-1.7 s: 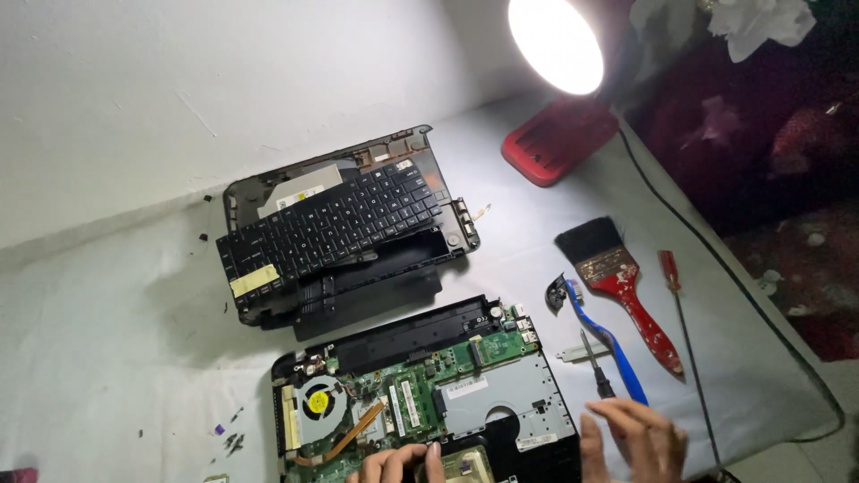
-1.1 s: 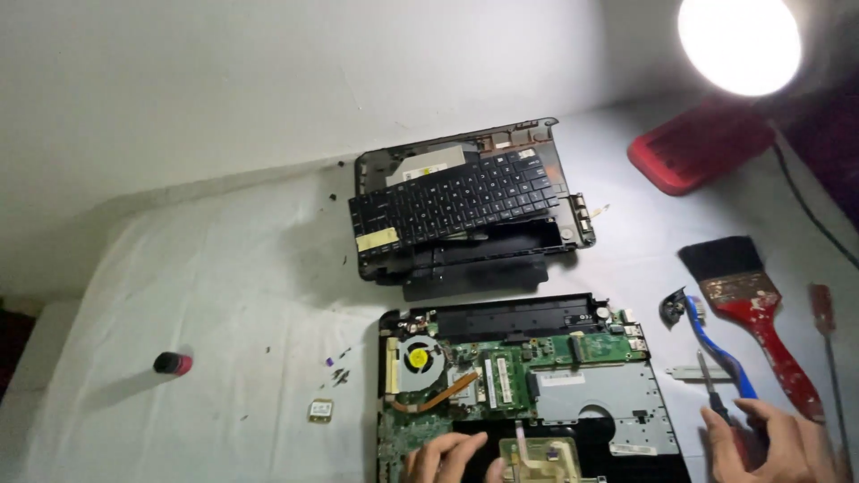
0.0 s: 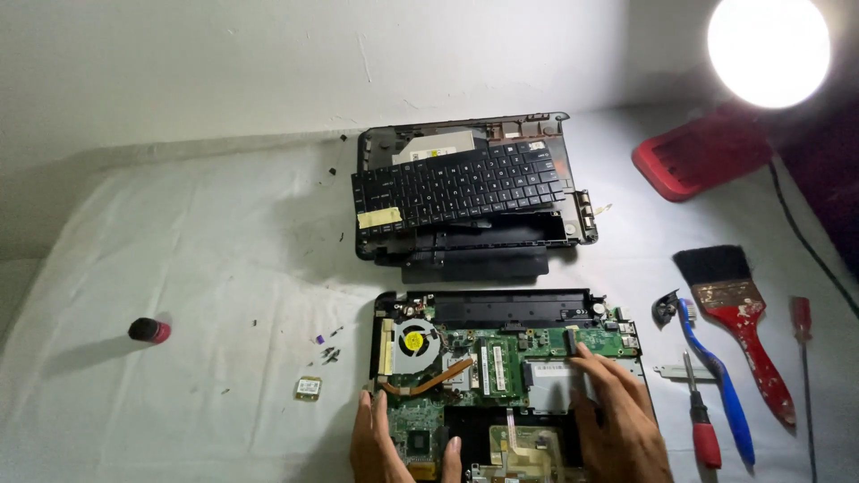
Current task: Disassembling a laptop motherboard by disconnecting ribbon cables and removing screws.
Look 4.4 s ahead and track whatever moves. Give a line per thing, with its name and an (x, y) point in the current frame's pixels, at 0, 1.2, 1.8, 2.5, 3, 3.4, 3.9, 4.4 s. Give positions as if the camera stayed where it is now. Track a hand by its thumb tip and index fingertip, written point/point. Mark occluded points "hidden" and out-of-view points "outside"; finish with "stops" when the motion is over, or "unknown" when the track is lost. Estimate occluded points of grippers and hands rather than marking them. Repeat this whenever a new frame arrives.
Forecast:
screwdriver with red and black handle: (701, 416) (701, 416) (711, 411) (651, 417) (536, 404) (516, 374) (665, 394) (695, 409)
left hand: (454, 433)/(379, 393) (514, 422)/(505, 415) (432, 439)/(386, 405) (472, 444)/(428, 398) (421, 401)/(421, 379) (417, 400)/(419, 377) (409, 397)/(411, 388) (420, 395)/(416, 378)
right hand: (570, 398)/(572, 355) (686, 421)/(718, 401) (704, 424)/(715, 393) (650, 439)/(648, 409) (561, 418)/(562, 391) (522, 393)/(523, 354) (667, 387)/(676, 343) (671, 412)/(698, 385)

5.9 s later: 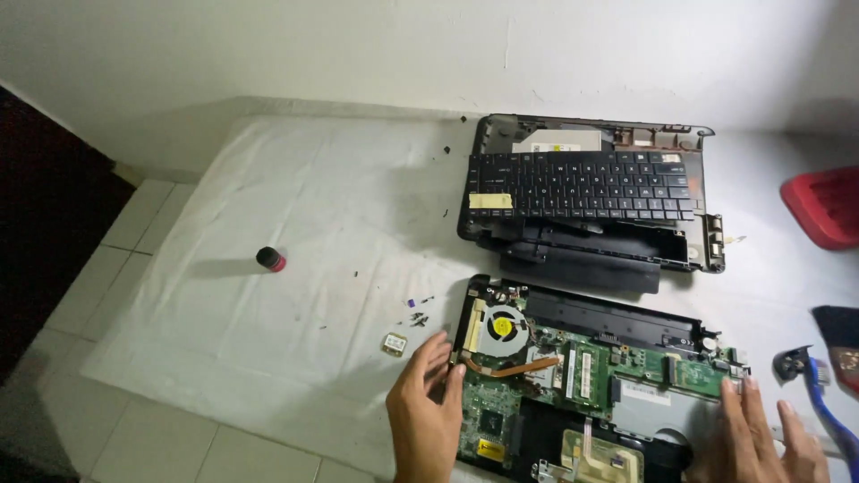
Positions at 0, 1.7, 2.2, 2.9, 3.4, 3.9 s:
screwdriver with red and black handle: hidden hidden outside outside (828, 479) (818, 477)
left hand: (459, 375)/(440, 335) (417, 315)/(418, 300) (425, 321)/(422, 317) (433, 323)/(426, 312) (433, 323)/(429, 312) (528, 420)/(519, 392)

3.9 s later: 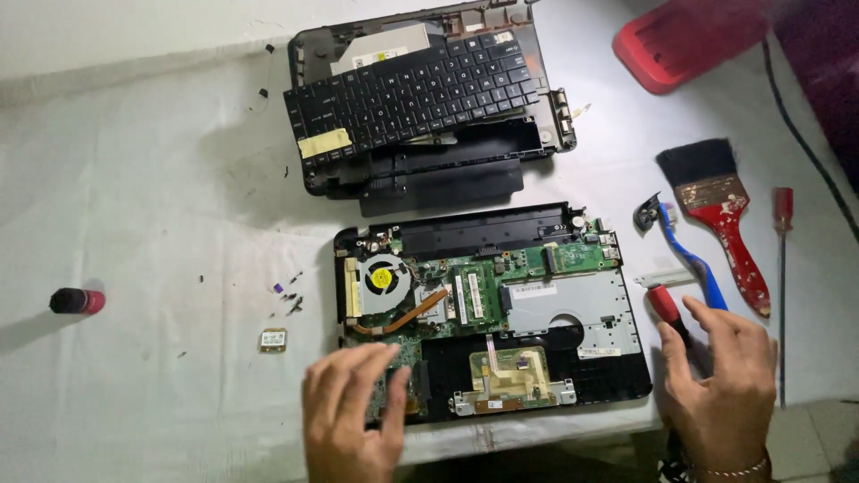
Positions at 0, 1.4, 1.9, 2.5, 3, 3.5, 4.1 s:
screwdriver with red and black handle: (670, 315) hidden hidden (708, 334) (696, 306) (688, 305) (671, 317)
small wireless card with white label: (272, 341) (272, 341) (272, 341) (269, 343) (494, 282) (536, 263) (547, 265)
left hand: (406, 374)/(390, 349) (459, 431)/(452, 412) (371, 427)/(348, 401) (280, 345)/(257, 336) (497, 302)/(498, 249) (541, 278)/(550, 230) (553, 278)/(563, 230)

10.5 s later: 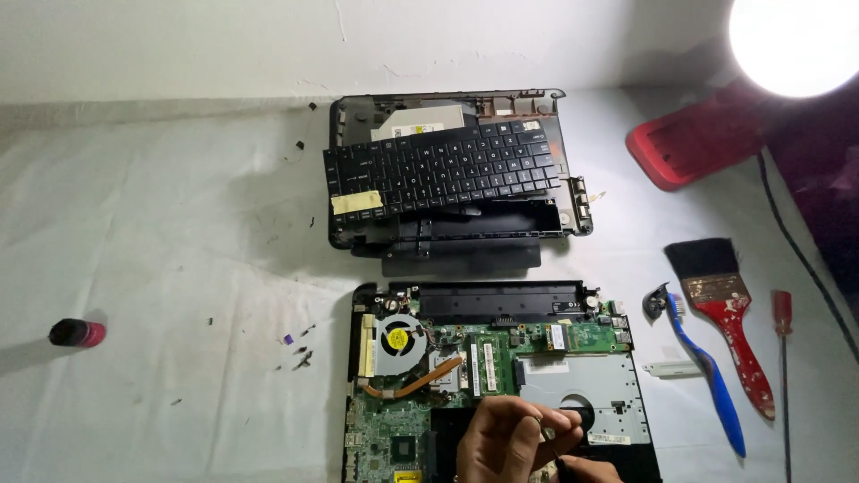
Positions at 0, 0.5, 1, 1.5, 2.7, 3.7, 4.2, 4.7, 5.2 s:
screwdriver with red and black handle: hidden (648, 409) (605, 360) (588, 342) (569, 345) hidden hidden hidden hidden
left hand: (530, 413)/(540, 419) (504, 366)/(558, 327) (491, 359)/(546, 333) (491, 357)/(547, 330) (520, 352)/(552, 323) (547, 357)/(552, 328) (548, 342)/(550, 325) stops

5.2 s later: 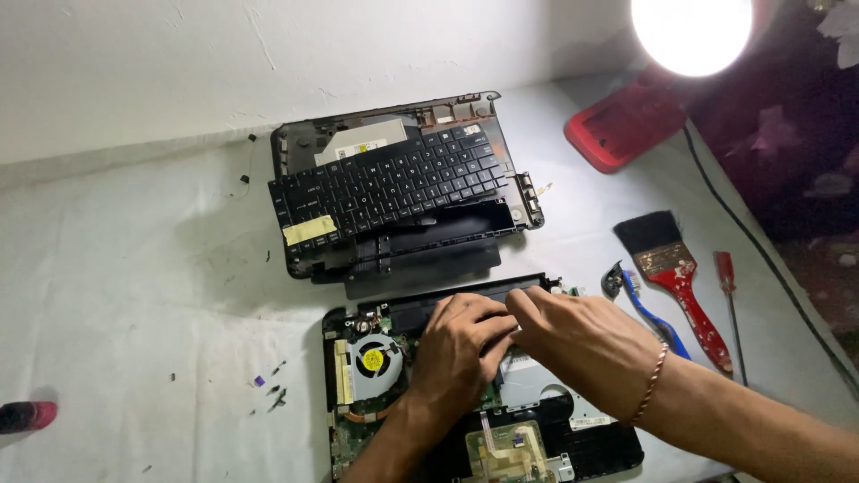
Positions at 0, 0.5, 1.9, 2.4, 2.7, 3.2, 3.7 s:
screwdriver with red and black handle: hidden hidden (553, 310) (672, 302) (659, 355) (617, 345) (595, 342)
left hand: (512, 339)/(515, 316) (508, 341)/(516, 317) (520, 348)/(524, 326) (523, 359)/(522, 327) (431, 428)/(407, 377) (333, 464)/(320, 418) (399, 464)/(353, 412)
right hand: (553, 333)/(529, 331) (529, 339)/(533, 323) (553, 328)/(560, 315) (689, 340)/(666, 312) (656, 373)/(641, 349) (625, 367)/(612, 344) (607, 363)/(589, 346)

